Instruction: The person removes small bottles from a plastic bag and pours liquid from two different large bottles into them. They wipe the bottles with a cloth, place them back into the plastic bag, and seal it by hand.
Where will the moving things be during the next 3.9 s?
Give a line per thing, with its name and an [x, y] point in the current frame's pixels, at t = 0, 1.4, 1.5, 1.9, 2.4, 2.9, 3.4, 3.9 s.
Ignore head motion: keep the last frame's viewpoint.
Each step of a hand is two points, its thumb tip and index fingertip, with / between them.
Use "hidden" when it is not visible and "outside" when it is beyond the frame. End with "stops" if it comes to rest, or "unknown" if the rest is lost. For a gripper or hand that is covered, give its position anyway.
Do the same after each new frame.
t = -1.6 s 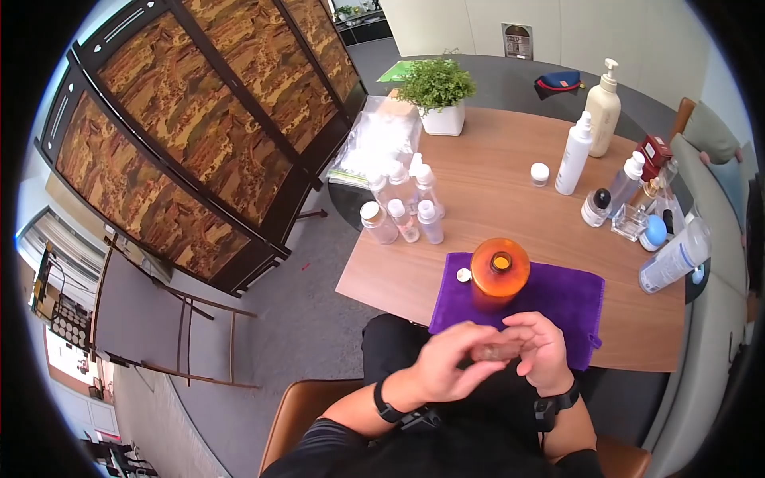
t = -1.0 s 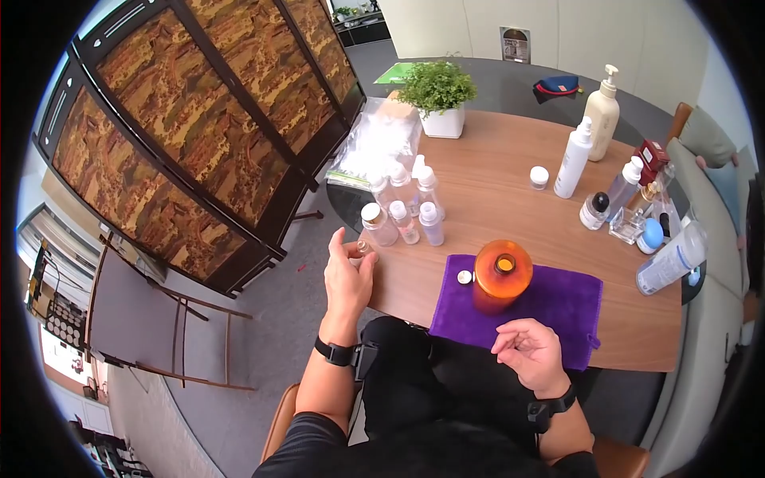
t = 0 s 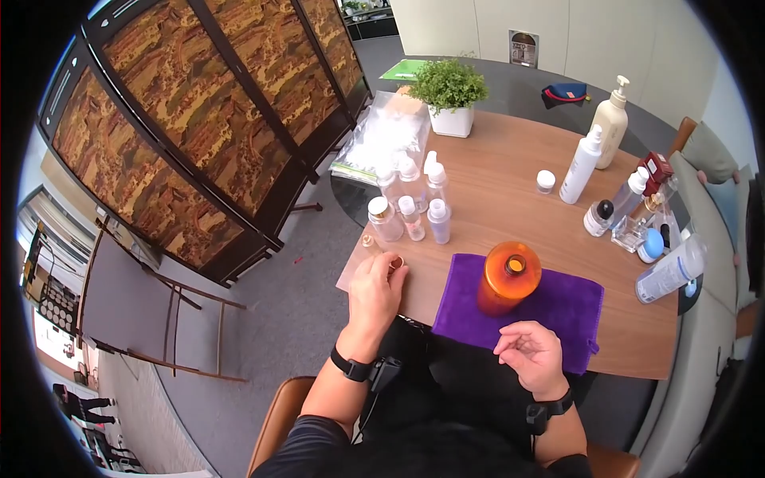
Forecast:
large amber bottle: [508, 278] [589, 297] [600, 304] [639, 331] [646, 345] [641, 341] [590, 312] [576, 304]
purple cloth: [521, 313] [528, 313] [539, 314] [560, 317] [532, 298] [591, 327] [540, 318] [541, 319]
left hand: [406, 270]/[397, 257] [464, 297]/[450, 292] [483, 301]/[471, 294] [562, 354]/[568, 304] [526, 326]/[529, 283] [568, 310]/[562, 305] [505, 327]/[503, 295] [503, 298]/[516, 267]
right hand: [499, 353]/[500, 331] [562, 312]/[599, 270] [575, 317]/[613, 276] [619, 343]/[663, 310] [621, 361]/[668, 320] [614, 362]/[662, 315] [560, 334]/[606, 281] [545, 325]/[591, 272]

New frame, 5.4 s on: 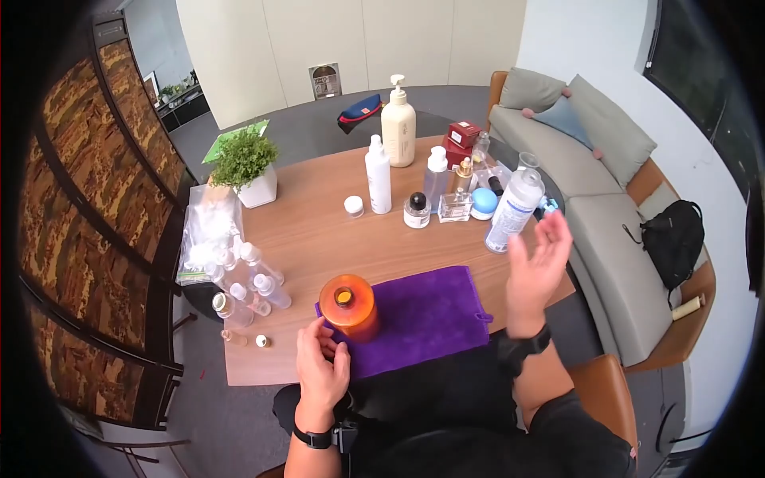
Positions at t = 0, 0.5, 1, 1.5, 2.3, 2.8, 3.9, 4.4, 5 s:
large amber bottle: [350, 308] [350, 308] [350, 308] [353, 301] [440, 301] [461, 280] [430, 260] [415, 263] [404, 263]
large clear bottle with white label: [514, 210] [514, 215] [379, 376] [300, 363] [352, 323] [373, 305] [369, 300] [363, 300] [358, 301]
left hand: [338, 345]/[324, 318] [343, 345]/[326, 322] [397, 402]/[357, 358] [325, 385]/[276, 350] [332, 353]/[336, 298] [362, 335]/[357, 283] [366, 327]/[337, 284] [362, 326]/[328, 285] [361, 325]/[323, 286]
right hand: [496, 240]/[548, 211] [504, 216]/[518, 194] [377, 425]/[367, 341] [334, 337]/[352, 271] [437, 327]/[434, 273] [463, 302]/[450, 252] [450, 288]/[410, 237] [437, 288]/[396, 235] [428, 286]/[384, 235]

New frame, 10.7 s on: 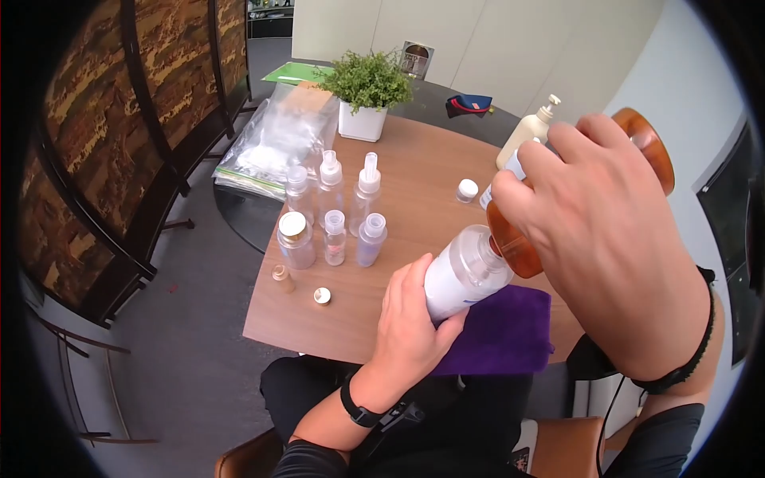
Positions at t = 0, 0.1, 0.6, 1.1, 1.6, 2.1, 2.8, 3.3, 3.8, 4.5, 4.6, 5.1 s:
large amber bottle: [574, 197] [571, 195] [564, 187] [552, 180] [545, 175] [539, 170] [540, 170] [535, 174] [541, 171] [552, 177] stops
right hand: [538, 220]/[533, 212] [533, 216]/[531, 209] [512, 223]/[506, 204] [518, 218]/[503, 197] [526, 228]/[505, 203] [514, 224]/[502, 206] [508, 222]/[496, 206] [487, 212]/[474, 193] [490, 207]/[477, 188] [514, 205]/[493, 182] [530, 211]/[509, 190] [517, 200]/[493, 178]

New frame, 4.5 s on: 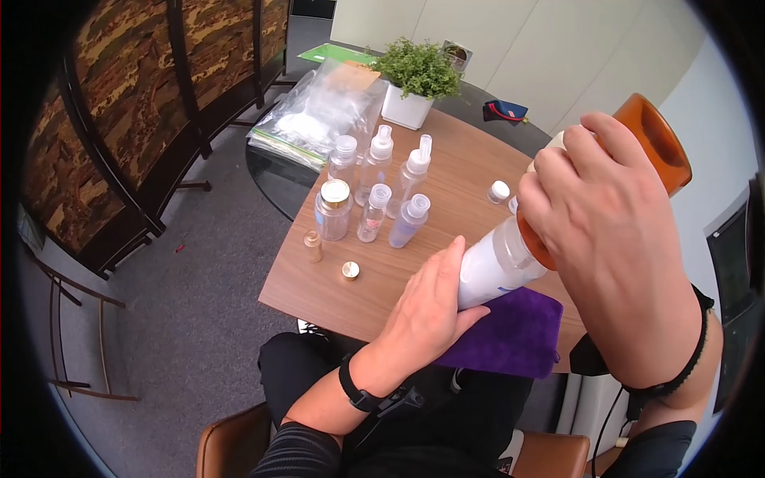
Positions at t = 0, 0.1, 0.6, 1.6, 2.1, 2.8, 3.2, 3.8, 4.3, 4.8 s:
large amber bottle: [601, 184] [603, 185] [605, 187] [613, 209] [607, 227] [603, 230] [601, 235] [600, 241] [593, 249] [623, 278]
large clear bottle with white label: [486, 269] [488, 268] [490, 268] [490, 270] [489, 271] [487, 272] [488, 270] [487, 270] [485, 269] [442, 265]
left hand: [479, 310]/[462, 235] [480, 310]/[464, 235] [480, 310]/[467, 235] [479, 311]/[465, 238] [479, 311]/[468, 238] [477, 311]/[467, 238] [479, 309]/[468, 237] [476, 311]/[468, 239] [477, 309]/[465, 238] [458, 308]/[444, 248]
right hand: [565, 204]/[551, 179] [575, 213]/[561, 189] [567, 200]/[552, 175] [598, 225]/[584, 200] [601, 232]/[588, 194] [604, 245]/[588, 197] [600, 257]/[588, 199] [586, 269]/[590, 203] [583, 282]/[593, 215] [609, 279]/[628, 251]

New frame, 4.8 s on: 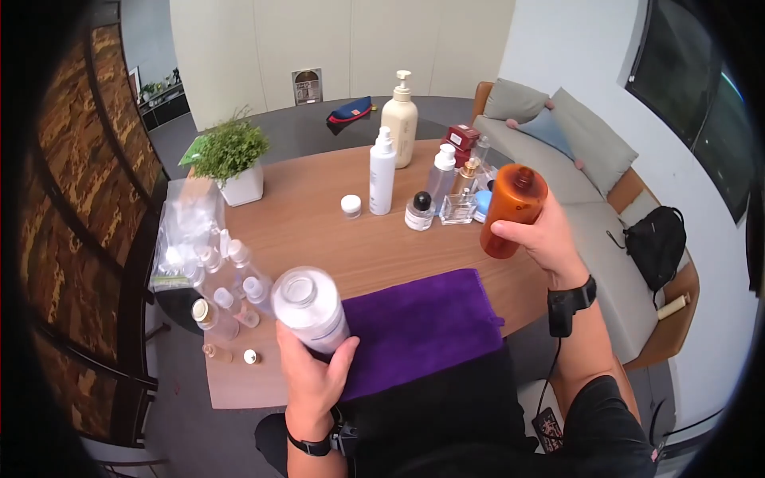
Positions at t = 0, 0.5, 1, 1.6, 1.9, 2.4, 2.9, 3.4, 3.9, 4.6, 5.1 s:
large amber bottle: [512, 212] [498, 214] stops
large clear bottle with white label: [314, 314] [305, 321] [307, 320] [311, 303] [308, 307] [306, 309] [333, 300] stops
small wide clear bottle: [218, 320] [218, 320] [218, 320] [218, 320] [218, 320] [218, 320] [218, 320] [220, 323] [211, 325] [434, 342] [431, 339]
wide gold screw cap: [202, 312] [202, 312] [202, 312] [202, 312] [202, 312] [202, 312] [202, 312] [204, 310] [187, 315] [433, 338] [393, 342]
left hand: [351, 342]/[298, 304] [340, 343]/[303, 312] [350, 342]/[310, 308] [352, 333]/[296, 289] [364, 338]/[285, 290] [352, 332]/[293, 299] [372, 330]/[309, 288] [217, 326]/[179, 289] [208, 329]/[173, 294] [448, 358]/[440, 314] [406, 350]/[392, 326]
right hand: [492, 225]/[505, 178] [482, 223]/[497, 189] [496, 252]/[518, 220] [452, 329]/[450, 288] [453, 326]/[453, 291] [454, 323]/[455, 293] [455, 324]/[456, 294] [457, 322]/[457, 292] [457, 321]/[458, 291] [434, 360]/[431, 313] [432, 352]/[436, 312]

